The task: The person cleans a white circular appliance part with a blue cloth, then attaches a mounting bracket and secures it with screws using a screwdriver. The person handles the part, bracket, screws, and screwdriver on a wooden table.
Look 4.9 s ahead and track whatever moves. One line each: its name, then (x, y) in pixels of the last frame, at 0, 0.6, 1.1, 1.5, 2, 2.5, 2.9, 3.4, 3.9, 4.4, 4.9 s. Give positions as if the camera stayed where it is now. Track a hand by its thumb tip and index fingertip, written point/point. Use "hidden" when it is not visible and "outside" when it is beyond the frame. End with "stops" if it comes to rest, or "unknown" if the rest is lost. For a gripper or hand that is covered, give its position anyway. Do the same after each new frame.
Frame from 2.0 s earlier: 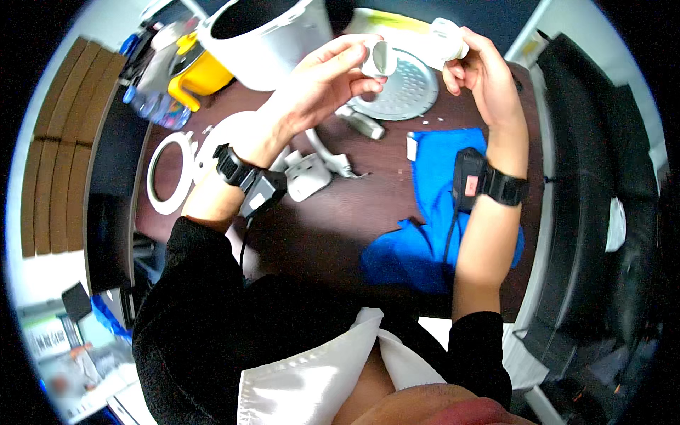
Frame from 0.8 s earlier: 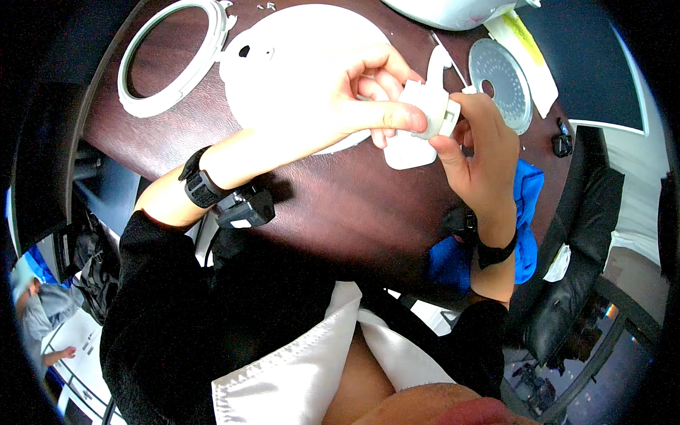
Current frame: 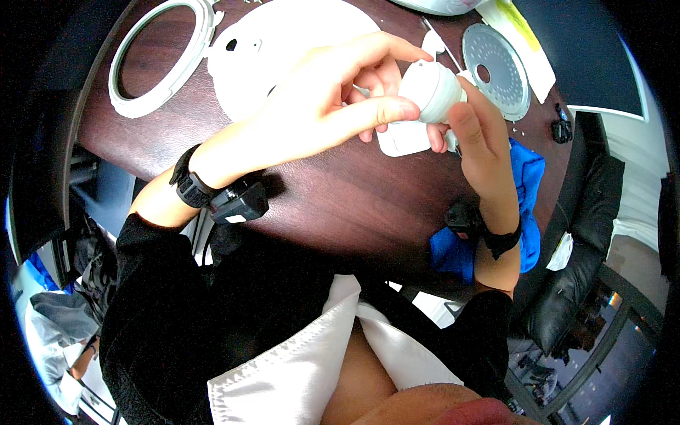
white steam valve cap: (425, 90) (424, 94) (422, 94) (424, 97) (397, 51) (230, 71) (210, 81) (213, 96) (207, 101) (200, 102) (215, 102)
white cylindrical valve insert: (454, 98) (451, 104) (449, 103) (452, 108) (484, 86) (433, 90) (357, 99) (302, 85) (302, 88) (309, 94) (298, 96)
left hand: (417, 107)/(425, 72) (407, 113)/(415, 68) (402, 111)/(415, 69) (401, 102)/(417, 73) (356, 49)/(379, 24) (221, 89)/(225, 62) (182, 85)/(207, 71) (191, 94)/(213, 82) (188, 101)/(213, 89) (179, 98)/(204, 85) (211, 122)/(222, 103)
right hand: (452, 101)/(429, 112) (455, 97)/(424, 114) (453, 94)/(425, 118) (461, 95)/(428, 123) (507, 75)/(483, 118) (449, 82)/(431, 110) (341, 120)/(373, 103) (293, 101)/(315, 70) (296, 105)/(322, 72) (309, 93)/(333, 95) (283, 88)/(338, 87)

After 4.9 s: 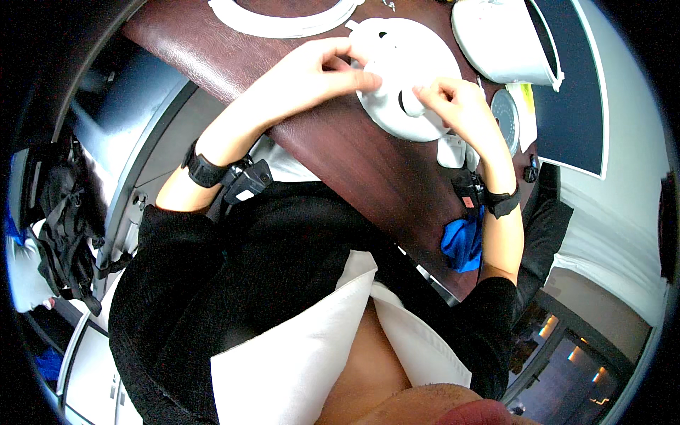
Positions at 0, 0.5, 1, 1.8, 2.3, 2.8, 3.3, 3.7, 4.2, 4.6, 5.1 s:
white round appliance lid: (407, 78) (407, 78) (407, 78) (407, 78) (407, 78) (407, 78) (407, 78) (415, 82) (439, 83) (436, 86) (447, 79)
white steam valve cap: (372, 72) (402, 149) (411, 149) (429, 143) (405, 139) (371, 108) (373, 98) (380, 72) (420, 73) (417, 93) (404, 101)
white cylindrical valve insert: (412, 100) (421, 105) (463, 112) (442, 115) (423, 106) (410, 99) (412, 104) (428, 94) (406, 164) (433, 145) (468, 122)
left hand: (368, 86)/(368, 75) (392, 158)/(410, 130) (397, 155)/(419, 125) (418, 160)/(434, 121) (395, 150)/(411, 125) (365, 122)/(366, 94) (369, 97)/(373, 91) (363, 55)/(385, 66) (408, 50)/(428, 61) (418, 69)/(429, 86) (407, 94)/(402, 98)
right hand: (413, 91)/(437, 107) (425, 100)/(437, 117) (465, 109)/(473, 118) (439, 121)/(453, 116) (443, 108)/(437, 89) (413, 96)/(422, 91) (406, 94)/(419, 91) (422, 89)/(425, 89) (403, 159)/(400, 166) (460, 111)/(427, 100) (495, 106)/(463, 90)

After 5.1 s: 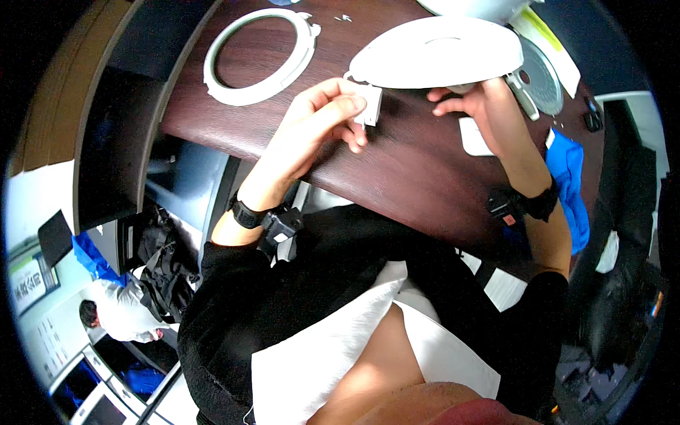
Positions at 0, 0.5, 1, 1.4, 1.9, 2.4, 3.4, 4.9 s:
white round appliance lid: (436, 53) (384, 32) (393, 41) (369, 51) (364, 56) (369, 56) (377, 56) (362, 40)
white steam valve cap: (367, 104) (317, 33) (365, 40) (356, 50) (348, 59) (353, 51) (349, 58) (323, 57)
white cylindrical valve insert: (459, 87) (409, 52) (419, 24) (401, 41) (380, 52) (373, 46) (364, 60) (339, 59)
left hand: (358, 98)/(369, 101) (296, 27)/(316, 20) (352, 39)/(367, 29) (323, 51)/(343, 40) (311, 63)/(336, 53) (321, 68)/(341, 50) (312, 75)/(342, 52) (326, 72)/(324, 50)
right hand: (472, 54)/(437, 57) (396, 32)/(375, 26) outside (398, 24)/(382, 30) (374, 15)/(367, 39) (355, 44)/(360, 5) (357, 78)/(366, 51) (343, 72)/(337, 49)

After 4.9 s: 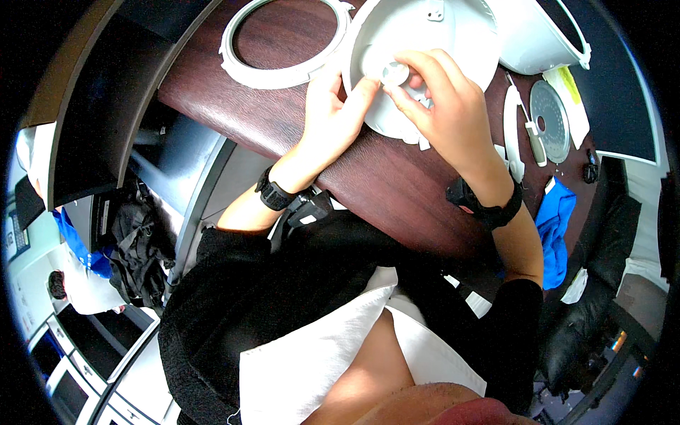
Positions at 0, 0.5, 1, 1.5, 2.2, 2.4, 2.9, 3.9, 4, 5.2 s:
white round appliance lid: (421, 60) (467, 89) (475, 138) (478, 137) (472, 134) (466, 130) (398, 116) (391, 116) stops
white steam valve cap: (374, 64) (430, 93) (493, 140) (503, 152) (496, 150) (493, 146) (442, 124) (437, 129) stops
blue cloth: (549, 231) (549, 231) (549, 231) (549, 231) (549, 231) (549, 231) (549, 231) (539, 253) (540, 255) (517, 199)
left hand: (372, 80)/(376, 55) (432, 123)/(452, 52) (478, 158)/(509, 124) (498, 174)/(528, 143) (494, 181)/(525, 143) (492, 176)/(524, 140) (449, 144)/(467, 119) (415, 161)/(457, 145) (415, 163)/(458, 146) (405, 184)/(449, 128)
right hand: (393, 87)/(397, 62) (449, 104)/(479, 74) (510, 148)/(507, 120) (570, 169)/(526, 128) (560, 151)/(516, 120) (556, 147)/(517, 118) (530, 169)/(526, 157) (578, 224)/(582, 216) (584, 229)/(588, 217) (460, 146)/(466, 136)

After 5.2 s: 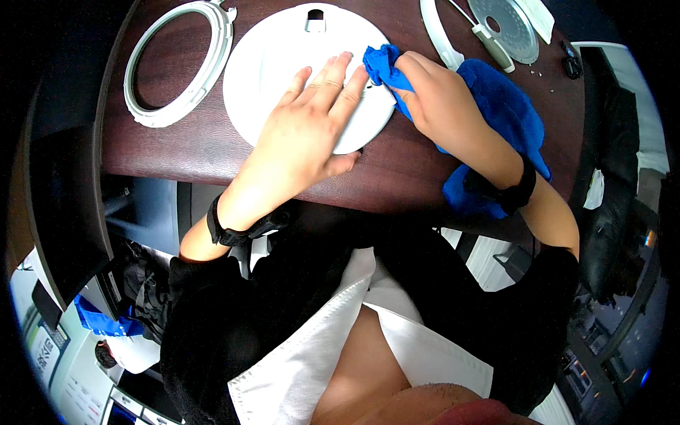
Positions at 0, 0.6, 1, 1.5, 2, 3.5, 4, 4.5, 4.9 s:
blue cloth: (483, 122) (480, 122) (479, 120) (513, 132) (482, 154) (476, 123) (471, 127) stops
left hand: (348, 149)/(366, 70) (347, 148)/(356, 64) (347, 144)/(355, 63) (347, 145)/(358, 60) (343, 145)/(355, 59) (348, 147)/(380, 74) stops
right hand: (393, 84)/(395, 69) (399, 99)/(396, 84) (396, 88)/(392, 72) (572, 86)/(549, 72) (507, 167)/(510, 125) (392, 61)/(387, 40) (387, 65)/(391, 56) (386, 85)/(385, 72) (384, 115)/(384, 98)

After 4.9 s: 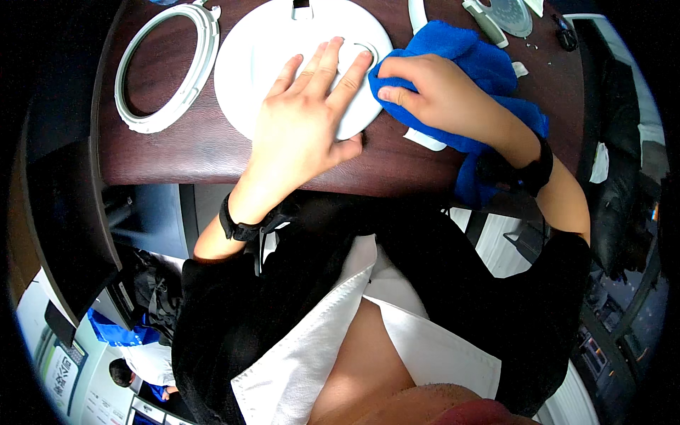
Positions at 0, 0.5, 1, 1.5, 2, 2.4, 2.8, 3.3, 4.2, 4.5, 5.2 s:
blue cloth: (467, 101) (467, 102) (468, 104) (467, 104) (461, 100) (464, 99) (461, 101) (465, 105) (459, 103) (441, 113) (428, 124)
left hand: (350, 131)/(372, 55) (349, 132)/(370, 54) (347, 132)/(370, 53) (349, 131)/(372, 53) (351, 133)/(371, 57) (357, 136)/(368, 47) (354, 134)/(366, 47) (334, 155)/(321, 61) (321, 153)/(303, 74) stops
right hand: (381, 95)/(379, 79) (379, 89)/(378, 74) (379, 67)/(382, 55) (380, 84)/(381, 70) (370, 131)/(373, 119) (377, 125)/(379, 111) (379, 118)/(381, 104) (384, 124)/(386, 110) (383, 126)/(384, 112) (354, 144)/(356, 131) (352, 152)/(351, 144)

